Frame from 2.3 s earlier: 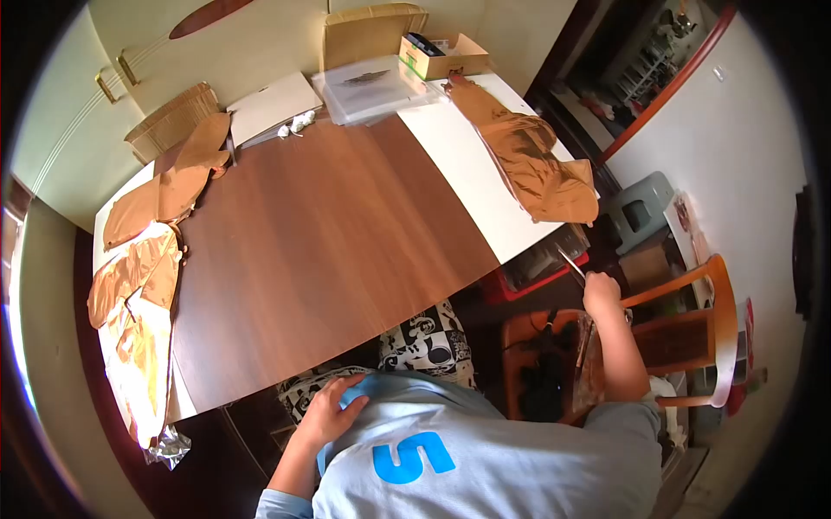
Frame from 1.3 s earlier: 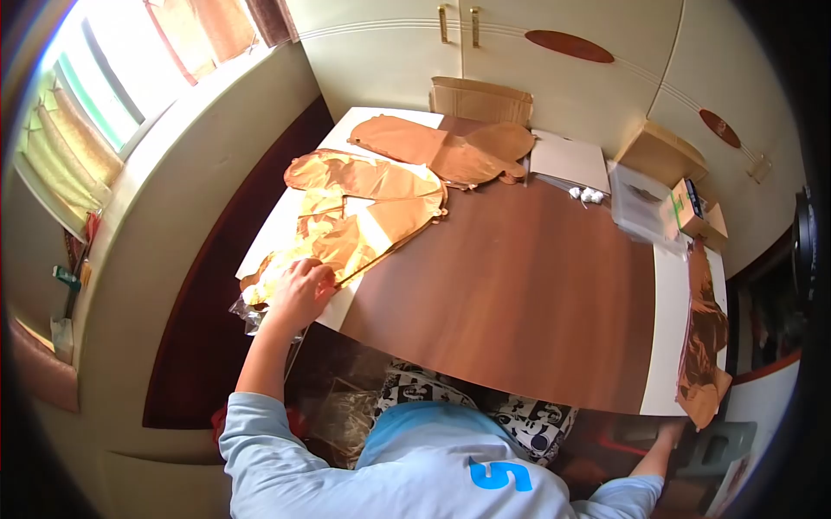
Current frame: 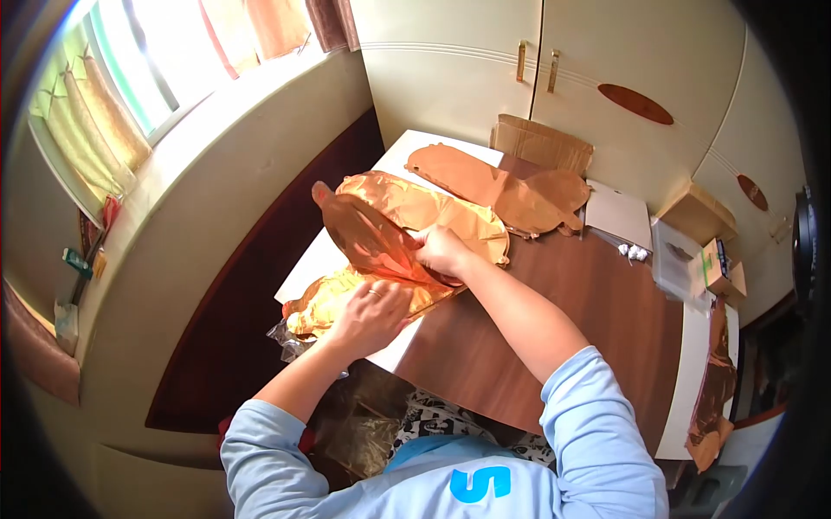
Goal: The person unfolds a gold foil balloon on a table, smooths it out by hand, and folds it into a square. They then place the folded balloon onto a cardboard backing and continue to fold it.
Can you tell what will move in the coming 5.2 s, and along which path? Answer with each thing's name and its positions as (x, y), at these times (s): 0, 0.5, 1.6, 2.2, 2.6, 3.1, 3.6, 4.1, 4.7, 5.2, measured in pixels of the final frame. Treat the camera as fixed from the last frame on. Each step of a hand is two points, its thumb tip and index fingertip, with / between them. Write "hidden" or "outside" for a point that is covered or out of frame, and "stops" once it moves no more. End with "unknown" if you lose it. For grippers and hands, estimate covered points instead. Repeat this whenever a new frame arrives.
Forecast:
gold foil letter A balloon: (396, 240) (399, 254) (486, 182) (583, 321) (562, 372) (537, 344) stops
left hand: (396, 316)/(410, 290) (386, 318)/(375, 316) (445, 255)/(431, 216) (464, 250)/(467, 226) (539, 345)/(541, 323) (578, 349)/(595, 313) (646, 345)/(660, 327) (712, 363)/(716, 342) (700, 387)/(711, 345) (673, 337)/(686, 319)
right hand: (406, 254)/(402, 252) (404, 273)/(402, 268) (524, 196)/(515, 200) (637, 363)/(639, 343) (604, 419)/(617, 377) (691, 359)/(692, 360) (715, 340)/(715, 348) (722, 341)/(721, 346) unknown

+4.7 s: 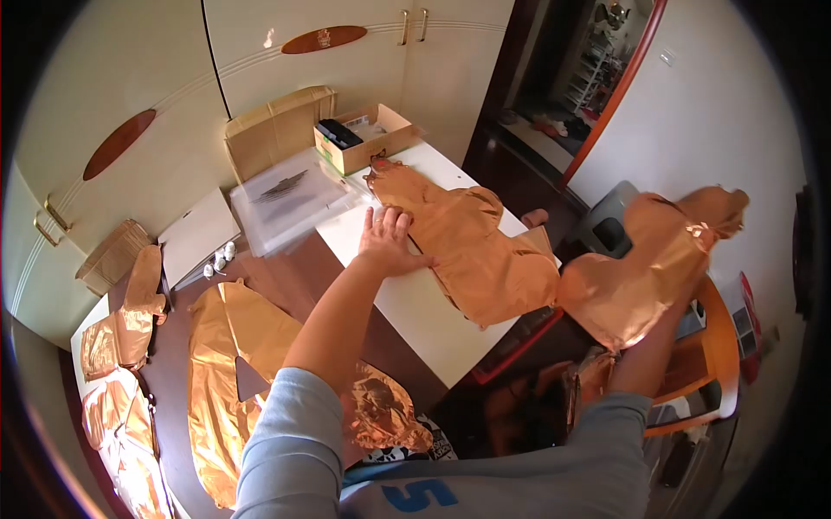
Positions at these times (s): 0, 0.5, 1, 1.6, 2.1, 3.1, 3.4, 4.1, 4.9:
gold foil letter balloon: (649, 272) (407, 291) (276, 402) (262, 401) stops
gold foil letter balloon: (127, 324) (127, 324) (127, 324) (127, 324) (127, 324) (127, 324) (127, 327) (87, 293) (67, 299)
left hand: (435, 262)/(405, 215) (289, 312)/(286, 277) (252, 470)/(218, 439) (203, 445)/(191, 427) (169, 311)/(169, 301) (140, 297)/(137, 292) (146, 308)/(140, 307) (58, 289)/(64, 299) (29, 330)/(31, 323)
right hand: (700, 229)/(690, 220) (391, 244)/(386, 248) (208, 321)/(217, 318) (241, 353)/(225, 335) (226, 344)/(217, 329) (160, 291)/(162, 293) (149, 293)/(151, 293) (157, 318)/(156, 303) unknown

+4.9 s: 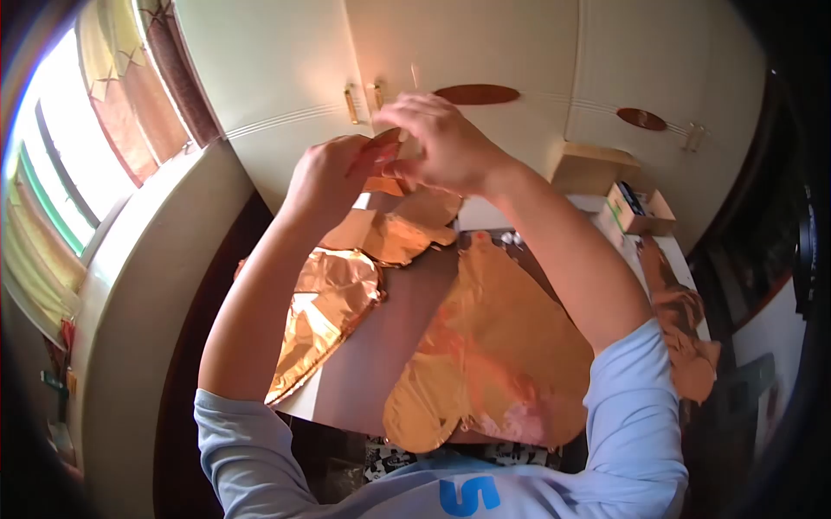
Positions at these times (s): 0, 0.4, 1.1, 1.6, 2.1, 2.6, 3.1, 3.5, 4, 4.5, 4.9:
gold foil letter balloon: (387, 169) (467, 184) (515, 352) (516, 356) (513, 357) (514, 353) (517, 361) (513, 356) stops
left hand: (371, 152)/(368, 152) (466, 400)/(481, 381) (470, 403)/(475, 367) (466, 404)/(476, 364) (461, 399)/(467, 365) (478, 364)/(476, 337) (497, 357)/(496, 331) (501, 357)/(500, 327) stops
right hand: (390, 159)/(384, 121) (515, 141)/(517, 131) (557, 426)/(559, 416) (549, 433)/(550, 422) (546, 438)/(548, 426) (544, 442)/(546, 429) (536, 467)/(543, 435) (551, 323)/(561, 309) (542, 312)/(550, 307) (531, 333)/(530, 313) (522, 337)/(522, 307)

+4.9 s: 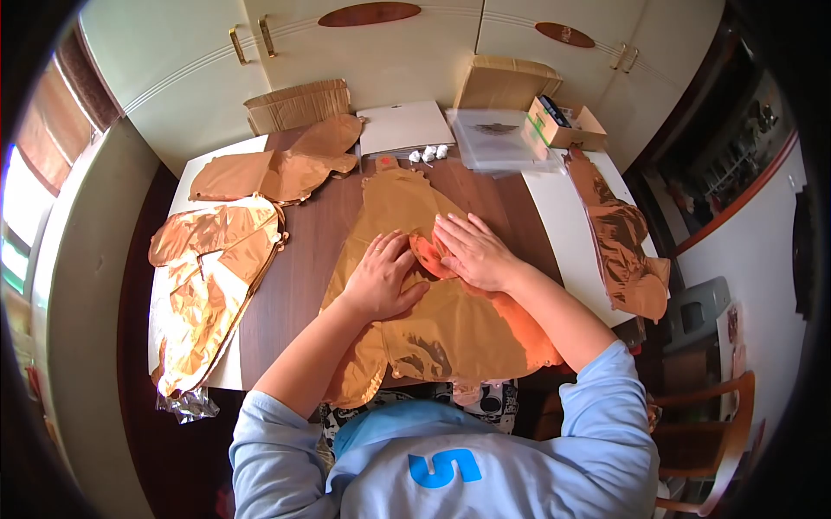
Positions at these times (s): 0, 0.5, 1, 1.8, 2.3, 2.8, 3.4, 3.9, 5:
gold foil letter balloon: (431, 283) (435, 290) (446, 296) (461, 312) (461, 313) (456, 305) (454, 302) (453, 303) (458, 309)
left hand: (424, 286)/(416, 250) (425, 292)/(435, 262) (428, 296)/(431, 267) (445, 304)/(461, 283) (444, 313)/(463, 293) (446, 312)/(465, 292) stops
right hand: (443, 261)/(438, 227) (441, 262)/(436, 223) (533, 352)/(546, 358) (518, 355)/(511, 357) (520, 355)/(519, 352) (466, 389)/(467, 373) (480, 339)/(480, 312) (480, 336)/(478, 306) (482, 362)/(478, 322)

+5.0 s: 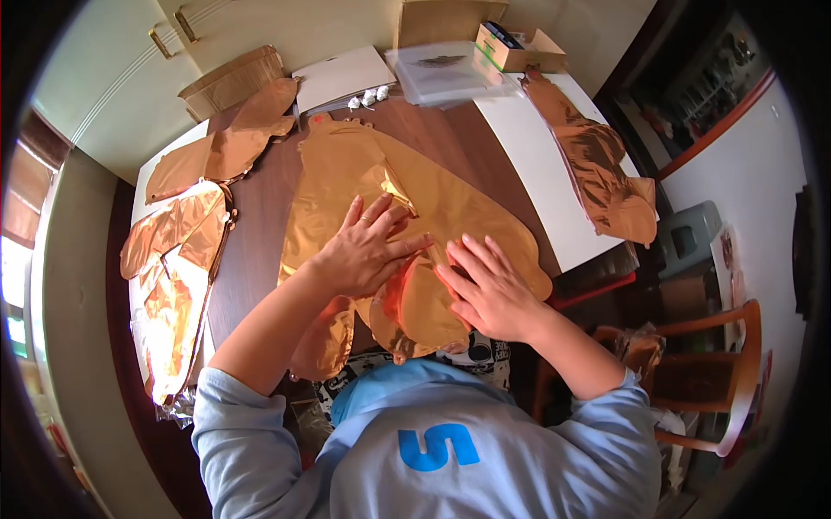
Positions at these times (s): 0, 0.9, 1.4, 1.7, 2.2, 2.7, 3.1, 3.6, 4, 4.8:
gold foil letter A balloon: (461, 218) (461, 218) (461, 218) (461, 218) (461, 218) (461, 218) (461, 218) (442, 225) (382, 269) (382, 252)
gold foil letter balloon: (405, 253) (386, 242) (382, 236) (368, 241) stops
left hand: (403, 261)/(429, 238) (399, 260)/(429, 238) (381, 249)/(388, 206) (333, 274)/(317, 228) (326, 274)/(315, 230) (403, 266)/(388, 206) (404, 264)/(381, 204) (406, 273)/(388, 212) (397, 273)/(386, 216) (386, 265)/(379, 212)
right hand: (454, 308)/(442, 265) (483, 314)/(456, 283) (418, 268)/(411, 215) (423, 273)/(419, 217) (414, 268)/(409, 214) (416, 265)/(412, 212) (418, 266)/(414, 215) (498, 244)/(515, 229) (415, 298)/(423, 285) unknown

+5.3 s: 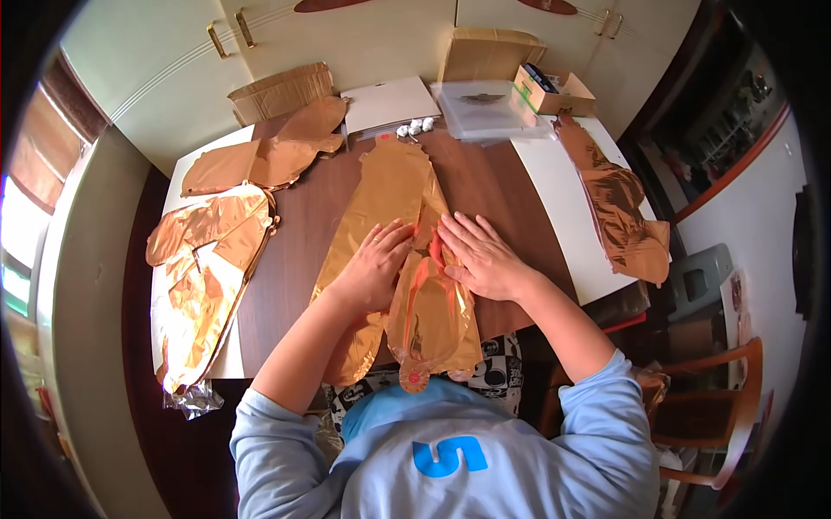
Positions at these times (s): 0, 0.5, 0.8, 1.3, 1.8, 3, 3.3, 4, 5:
gold foil letter A balloon: (415, 279) (418, 283) (421, 279) (420, 277) (419, 276) (408, 291) (411, 278) (417, 278) (412, 260)
left hand: (407, 276)/(414, 237) (421, 276)/(426, 242) (419, 277)/(427, 240) (442, 217)/(445, 191) (438, 202)/(438, 174) (418, 367)/(417, 357) (370, 295)/(355, 252) (406, 311)/(395, 259) (365, 207)/(364, 184)
right hand: (444, 272)/(442, 226) (446, 272)/(445, 226) (442, 298)/(443, 246) (441, 300)/(444, 248) unknown

